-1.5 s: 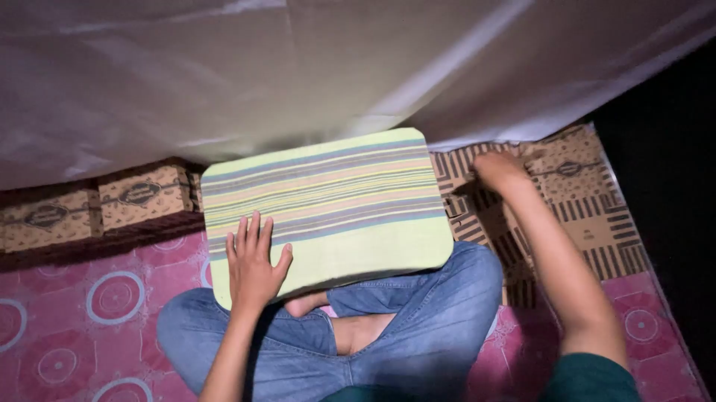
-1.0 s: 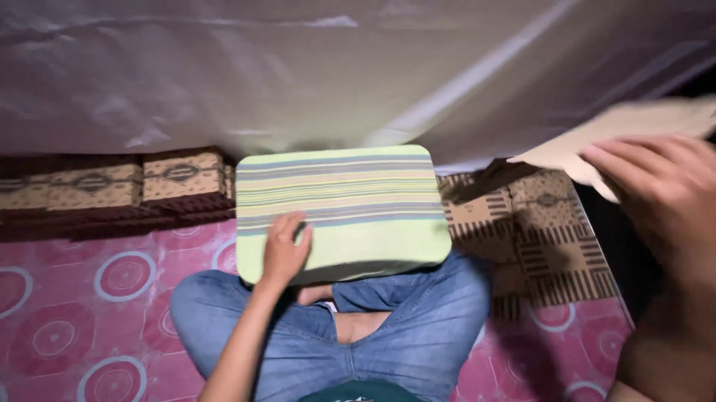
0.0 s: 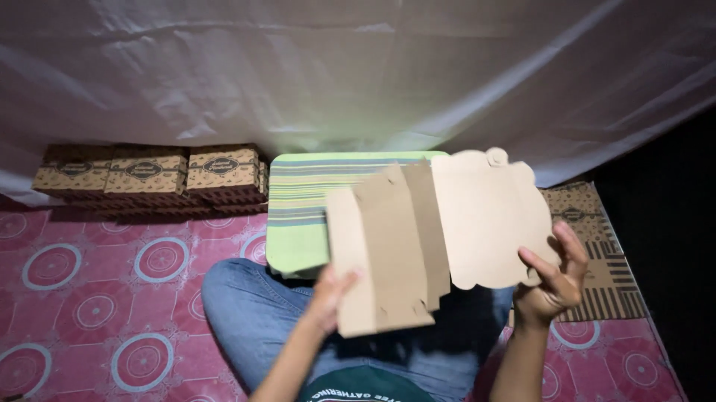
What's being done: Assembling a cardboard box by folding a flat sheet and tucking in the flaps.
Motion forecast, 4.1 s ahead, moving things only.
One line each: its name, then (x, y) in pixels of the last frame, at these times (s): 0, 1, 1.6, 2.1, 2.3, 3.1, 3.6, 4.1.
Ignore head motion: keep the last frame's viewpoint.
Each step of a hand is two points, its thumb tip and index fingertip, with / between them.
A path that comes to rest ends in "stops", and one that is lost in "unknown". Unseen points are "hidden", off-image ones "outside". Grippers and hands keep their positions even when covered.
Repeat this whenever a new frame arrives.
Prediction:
brown printed cardboard box blank: (431, 237) (365, 216) (361, 219) stops
left hand: (355, 276)/(351, 265) (402, 246)/(397, 219) (425, 213)/(418, 186) (420, 203)/(424, 183) (416, 203)/(424, 183) (415, 224)/(413, 200) (412, 225)/(412, 201) (408, 226)/(403, 200)
right hand: (522, 250)/(518, 256) (440, 236)/(457, 219) (439, 234)/(447, 226) (439, 234)/(447, 226) (441, 234)/(448, 227) (420, 231)/(431, 209) (410, 191)/(424, 173) (414, 219)/(431, 199)

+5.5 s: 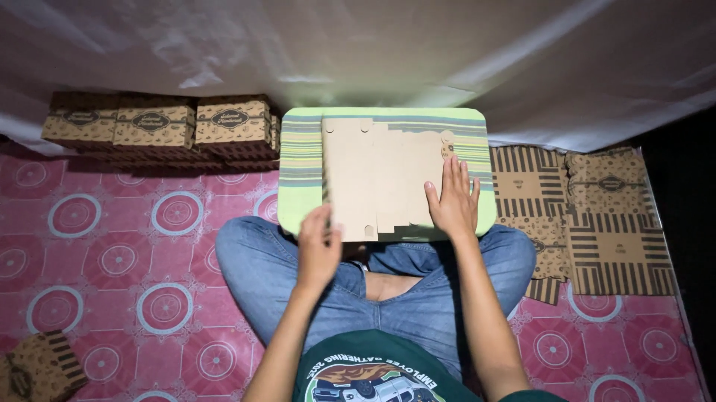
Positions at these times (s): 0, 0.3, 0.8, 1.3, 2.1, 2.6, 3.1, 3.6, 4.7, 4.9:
brown printed cardboard box blank: (377, 180) (379, 179) (381, 179) (380, 179) (418, 172) (419, 177) (418, 176) (409, 165) (381, 177) (380, 173)
left hand: (340, 230)/(332, 208) (366, 208)/(339, 185) (358, 142)/(333, 122) (358, 220)/(324, 195) (417, 204)/(400, 183) (407, 156)/(385, 136) (419, 219)/(389, 190) (380, 226)/(379, 205) (310, 209)/(306, 201) (317, 213)/(313, 203)
right hand: (427, 184)/(448, 161) (427, 184)/(447, 162) (428, 183)/(449, 162) (427, 184)/(447, 162) (437, 188)/(447, 161) (452, 187)/(448, 164) (448, 189)/(448, 164) (446, 184)/(448, 167) (371, 245)/(368, 212) (376, 222)/(373, 199)

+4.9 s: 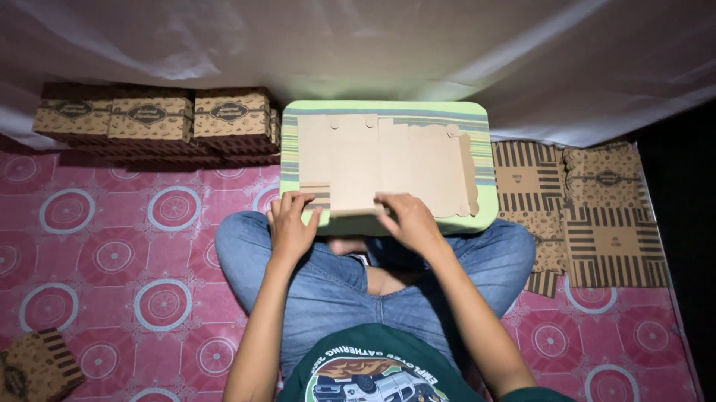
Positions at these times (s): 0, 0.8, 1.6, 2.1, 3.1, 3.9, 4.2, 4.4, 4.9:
left hand: (320, 209)/(315, 199) (337, 206)/(318, 197) (381, 224)/(385, 208) (392, 232)/(399, 211) (420, 201)/(413, 198) (420, 202)/(413, 200) (414, 206)/(413, 204) (397, 229)/(400, 227) (403, 264)/(400, 253)
right hand: (379, 218)/(376, 194) (370, 208)/(381, 176) (390, 206)/(397, 174) (426, 225)/(426, 190) (452, 203)/(459, 181) (470, 203)/(471, 187) (480, 201)/(477, 183) (486, 183)/(489, 170) (458, 169)/(466, 159)

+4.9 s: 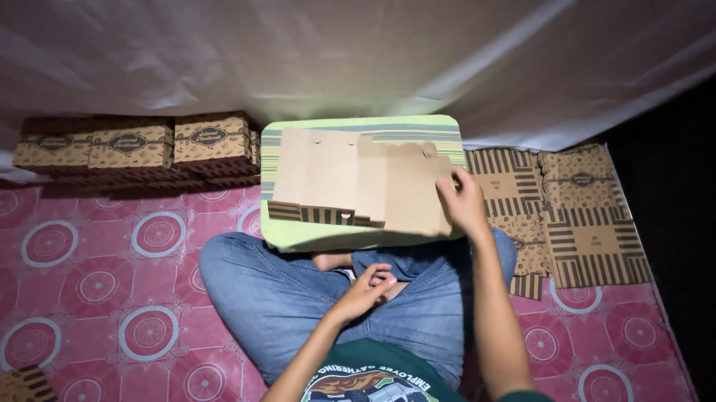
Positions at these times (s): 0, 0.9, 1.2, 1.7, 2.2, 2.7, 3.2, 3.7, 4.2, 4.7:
brown printed cardboard box blank: (367, 182) (367, 237) (350, 235) (359, 174) (353, 169) (350, 176) (352, 177) (349, 177) (350, 180) (350, 174)
left hand: (391, 281)/(389, 269) (307, 251)/(328, 212) (302, 227)/(331, 206) (350, 195)/(349, 164) (379, 205)/(380, 192) (381, 200)/(381, 184) (415, 225)/(410, 203) (396, 230)/(383, 209) (353, 229)/(359, 205) (361, 216)/(346, 189)
right hand: (437, 183)/(445, 173) (440, 265)/(465, 221) (442, 235)/(453, 202) (427, 190)/(432, 180) (428, 229)/(431, 194) (415, 205)/(437, 172) (419, 206)/(437, 175) (434, 203)/(448, 179) stops

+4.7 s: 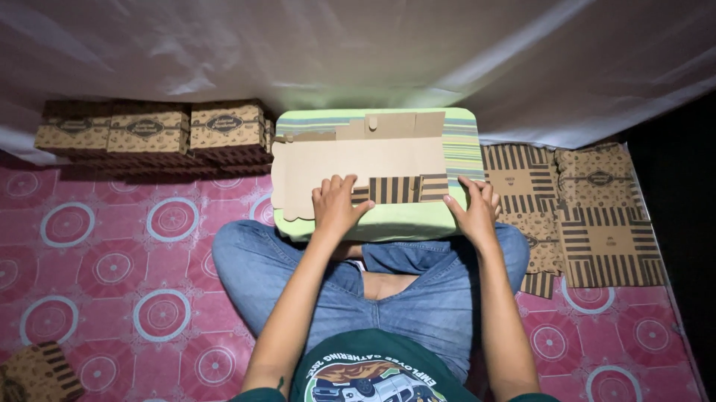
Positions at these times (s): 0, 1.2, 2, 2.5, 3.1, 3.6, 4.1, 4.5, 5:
brown printed cardboard box blank: (359, 165) (361, 167) (360, 167) (361, 168) (359, 163) (375, 187) (376, 182) (375, 174) (374, 170)
left hand: (368, 207)/(355, 180) (337, 209)/(322, 189) (288, 206)/(260, 183) (292, 202)/(280, 194) (325, 189)/(275, 179) (330, 199)/(325, 170) (332, 189)/(318, 169) (360, 262)/(345, 234) (340, 224)/(337, 224)
right hand: (444, 198)/(459, 179) (446, 201)/(460, 182) (444, 201)/(458, 181) (442, 197)/(454, 183) (419, 222)/(427, 208) (353, 292)/(344, 274) (420, 248)/(422, 244) (419, 251)/(431, 241) (420, 222)/(423, 218)

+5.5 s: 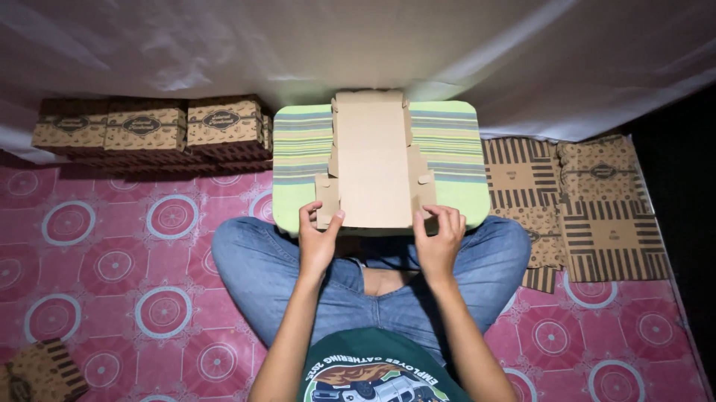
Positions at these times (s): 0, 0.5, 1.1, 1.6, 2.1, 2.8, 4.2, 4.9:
left hand: (343, 212)/(320, 201) (335, 214)/(324, 203) (333, 218)/(327, 202) (335, 217)/(329, 203) (335, 217)/(329, 203) (335, 217)/(331, 211) (343, 221)/(339, 206) (380, 220)/(381, 201)
right hand: (416, 214)/(420, 208) (337, 230)/(342, 222) (341, 229)/(341, 215) (342, 230)/(341, 215) (343, 229)/(341, 215) (341, 229)/(340, 216) (352, 219)/(350, 210) (439, 208)/(447, 199)

